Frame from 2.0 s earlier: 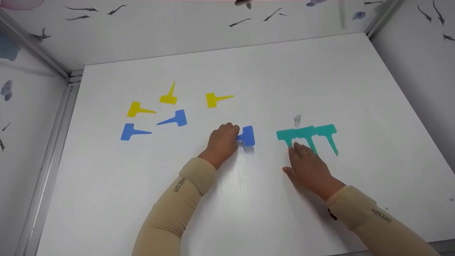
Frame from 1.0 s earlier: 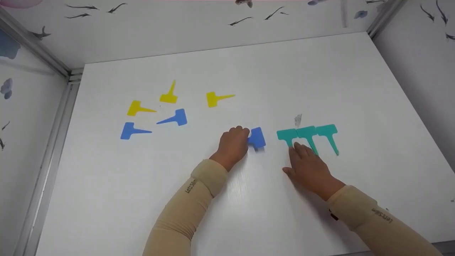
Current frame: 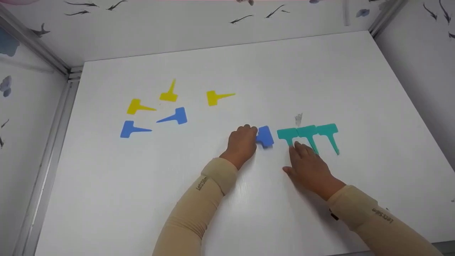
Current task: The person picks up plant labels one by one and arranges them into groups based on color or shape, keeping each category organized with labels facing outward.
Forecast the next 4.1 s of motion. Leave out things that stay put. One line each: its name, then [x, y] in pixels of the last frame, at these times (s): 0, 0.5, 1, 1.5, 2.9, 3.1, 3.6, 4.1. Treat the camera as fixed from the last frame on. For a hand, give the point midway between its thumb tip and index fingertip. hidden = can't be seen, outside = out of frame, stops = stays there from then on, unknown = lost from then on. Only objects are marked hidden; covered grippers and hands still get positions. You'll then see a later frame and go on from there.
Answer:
left hand: [256, 138] [260, 139] [259, 139] [260, 139] [271, 137] stops

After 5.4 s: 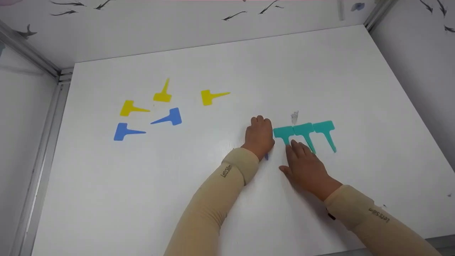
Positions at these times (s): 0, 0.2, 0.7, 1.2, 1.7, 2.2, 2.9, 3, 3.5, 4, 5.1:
left hand: [271, 132] [272, 132] [272, 133] [273, 132] [273, 133] [273, 133] [273, 134] [273, 134] [269, 134] [254, 134] [224, 129]
right hand: [287, 158] [287, 158] [287, 158] [287, 158] [288, 158] [287, 158] [288, 156] [288, 156] [286, 159] [280, 158] [268, 158]

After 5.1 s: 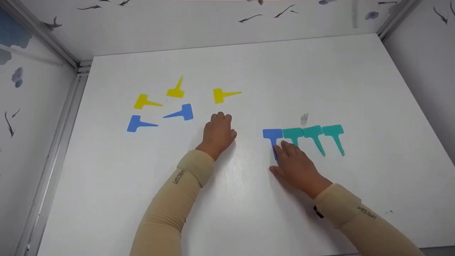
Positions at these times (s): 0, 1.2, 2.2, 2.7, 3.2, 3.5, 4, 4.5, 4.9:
left hand: [234, 126] [198, 117] [182, 117] stops

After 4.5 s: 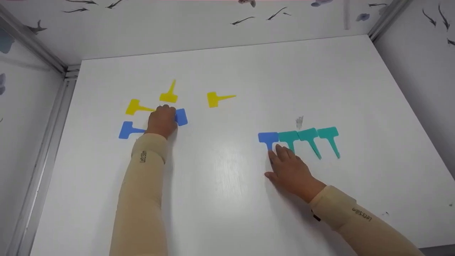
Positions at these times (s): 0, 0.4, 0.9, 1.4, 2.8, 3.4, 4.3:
blue T-shaped plant label: [179, 117] [180, 118] [178, 117] [179, 118] [193, 122] [207, 129] [219, 137]
left hand: [178, 119] [179, 120] [178, 121] [179, 122] [194, 125] [207, 133] [217, 141]

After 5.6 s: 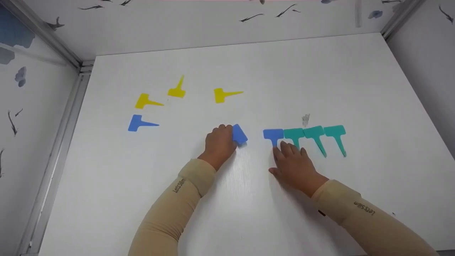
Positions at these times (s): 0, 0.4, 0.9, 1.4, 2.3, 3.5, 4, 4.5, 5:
blue T-shaped plant label: [238, 135] [240, 136] [243, 135] [245, 135] stops
left hand: [235, 138] [237, 139] [240, 138] [242, 139] [246, 135] [251, 138] [250, 135] [248, 134] [253, 133]

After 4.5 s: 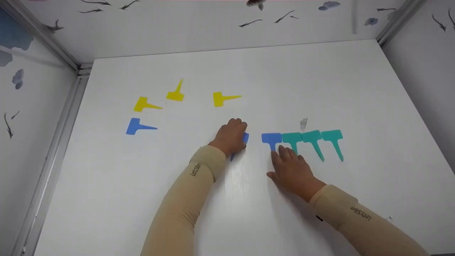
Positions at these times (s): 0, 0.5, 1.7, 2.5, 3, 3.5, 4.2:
blue T-shaped plant label: [244, 139] [245, 139] [250, 141] stops
left hand: [247, 138] [251, 137] [258, 138] stops

